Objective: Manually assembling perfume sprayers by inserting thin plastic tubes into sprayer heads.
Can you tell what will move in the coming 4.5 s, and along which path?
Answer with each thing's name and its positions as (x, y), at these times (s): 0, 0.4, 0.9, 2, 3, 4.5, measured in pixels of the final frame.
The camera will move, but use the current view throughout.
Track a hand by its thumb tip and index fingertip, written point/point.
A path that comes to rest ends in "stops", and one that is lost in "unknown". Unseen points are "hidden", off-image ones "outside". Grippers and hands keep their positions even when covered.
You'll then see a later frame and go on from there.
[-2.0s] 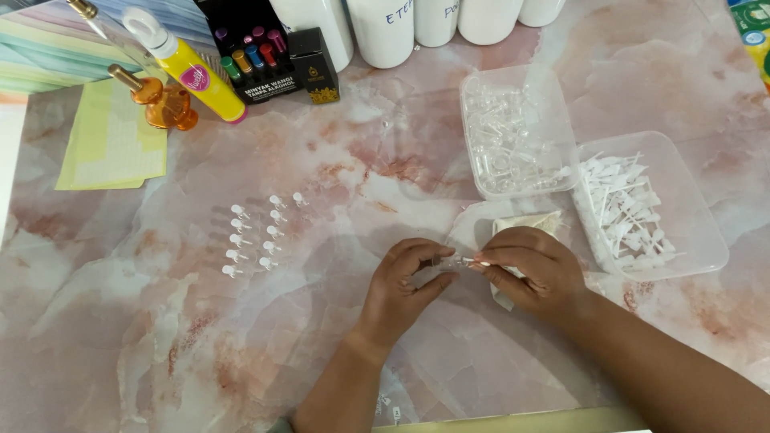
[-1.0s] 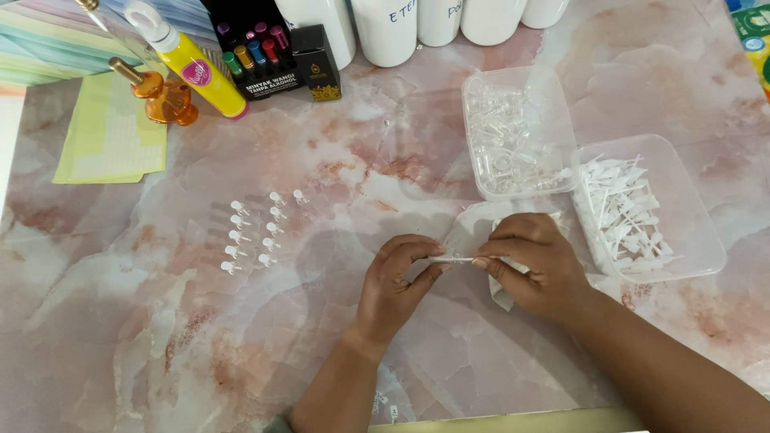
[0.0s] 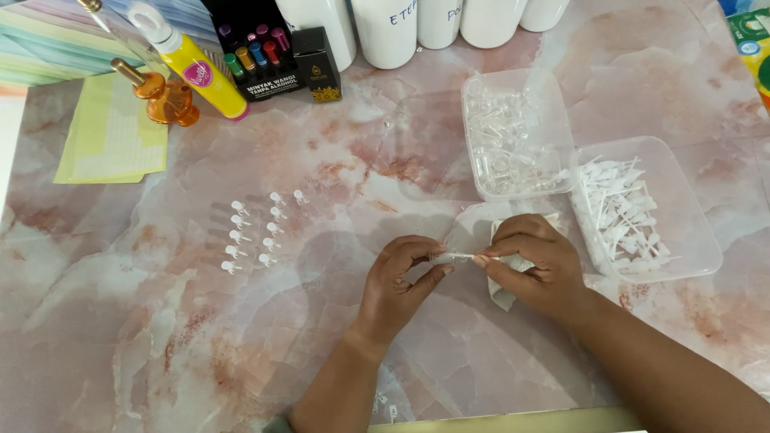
right hand: (481, 255)/(485, 253) (481, 254)/(490, 255) (482, 237)/(475, 252) (484, 245)/(474, 247) (481, 241)/(473, 241) (481, 249)/(475, 242)

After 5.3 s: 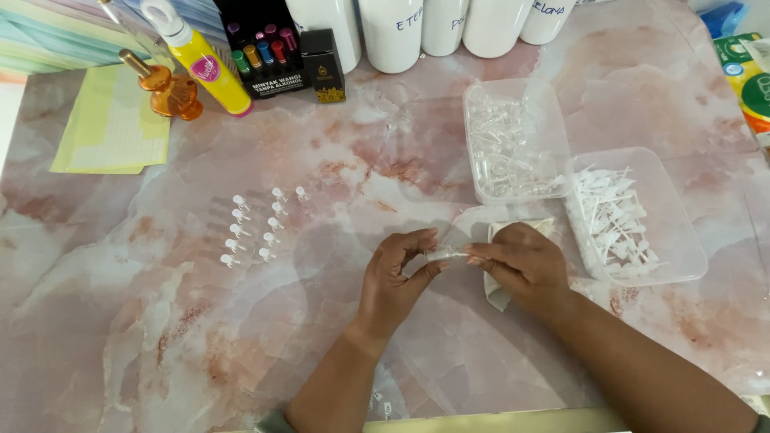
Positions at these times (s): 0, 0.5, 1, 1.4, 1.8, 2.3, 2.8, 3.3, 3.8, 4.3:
right hand: (477, 256)/(472, 243) (474, 246)/(468, 242) (479, 247)/(474, 243) (479, 251)/(474, 250) (476, 251)/(471, 252) (474, 239)/(466, 240) (480, 244)/(478, 240) (485, 230)/(479, 242) stops

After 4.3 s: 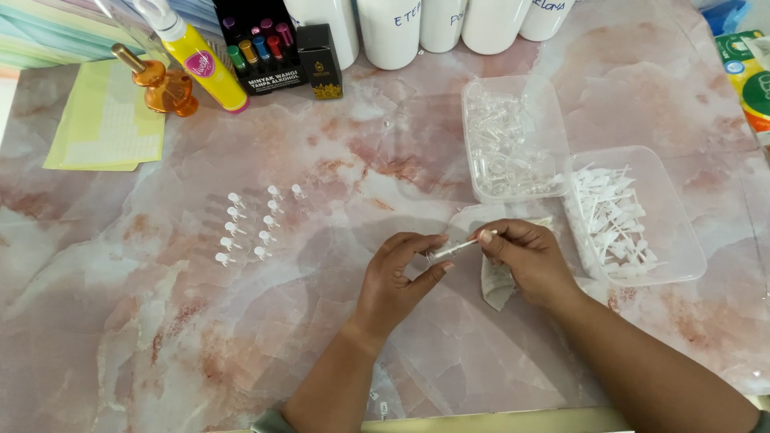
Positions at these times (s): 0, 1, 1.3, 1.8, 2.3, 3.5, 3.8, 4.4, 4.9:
small clear vial: (440, 254) (442, 256) (449, 257) (439, 252) (437, 259) (448, 267) (447, 264) (444, 255) (438, 257)
thin white plastic stick: (464, 244) (461, 250) (466, 253) (461, 244) (462, 247) (464, 263) (463, 258) (466, 249) (458, 253)
left hand: (450, 263)/(445, 236) (453, 270)/(449, 240) (458, 282)/(453, 240) (436, 254)/(443, 251) (420, 242)/(440, 269) (438, 258)/(448, 275) (436, 253)/(447, 273) (452, 264)/(445, 243) (448, 263)/(438, 246)
right hand: (481, 232)/(475, 239) (481, 244)/(467, 245) (476, 244)/(465, 242) (479, 228)/(468, 238) (482, 226)/(471, 243) (480, 250)/(462, 261) (477, 245)/(464, 260) (481, 237)/(468, 255) (481, 242)/(470, 265)

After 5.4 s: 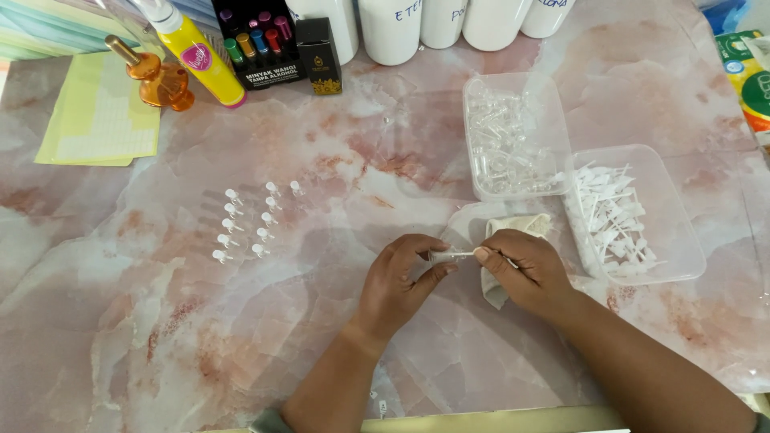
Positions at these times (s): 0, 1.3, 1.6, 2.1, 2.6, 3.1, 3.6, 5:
small clear vial: (442, 256) (443, 258) (438, 255) (457, 265) (450, 259) (453, 252) (451, 251) (443, 245)
right hand: (483, 247)/(480, 266) (476, 251)/(475, 272) (470, 257)/(468, 259) (480, 255)/(491, 278) (471, 261)/(485, 279) (467, 239)/(466, 244) (477, 239)/(478, 254) (463, 234)/(461, 237)

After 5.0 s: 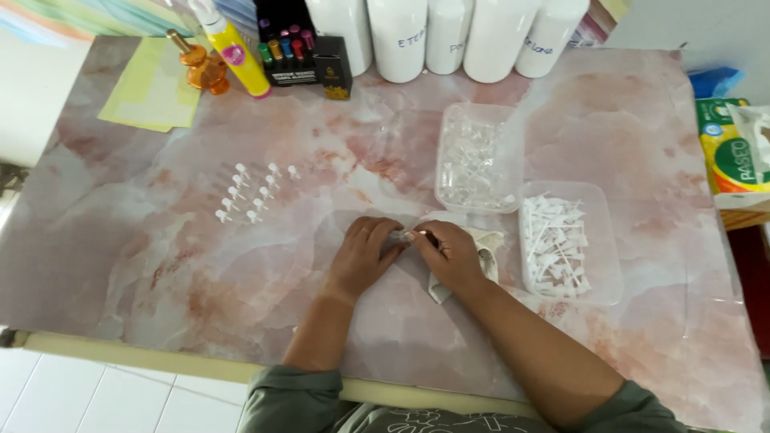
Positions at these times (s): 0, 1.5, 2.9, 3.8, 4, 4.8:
small clear vial: (398, 238) (387, 219) (400, 227) (392, 220) stops
thin white plastic stick: (415, 235) (409, 223) (421, 225) (408, 216) (419, 216) (414, 228)
left hand: (404, 243)/(399, 226) (377, 216)/(392, 213) (401, 233)/(402, 216) stops
right hand: (411, 230)/(411, 233) (423, 215)/(410, 227) (436, 210)/(422, 222) (422, 214)/(416, 206) (441, 211)/(433, 205) (435, 214)/(424, 224)

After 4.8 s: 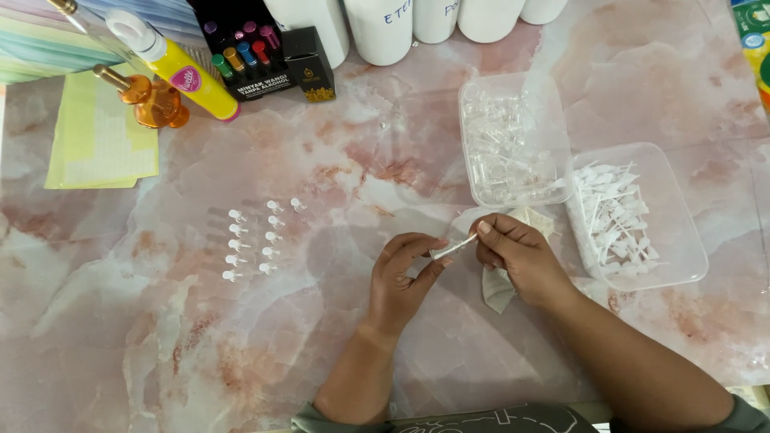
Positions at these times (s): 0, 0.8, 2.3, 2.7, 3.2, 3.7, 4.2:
thin white plastic stick: (461, 244) (461, 246) (464, 252) (465, 252) (462, 264) (467, 270) (464, 259)
right hand: (482, 223)/(470, 237) (475, 244)/(467, 236) (480, 250)/(470, 242) (482, 248)/(470, 242) (463, 259)/(453, 251) stops

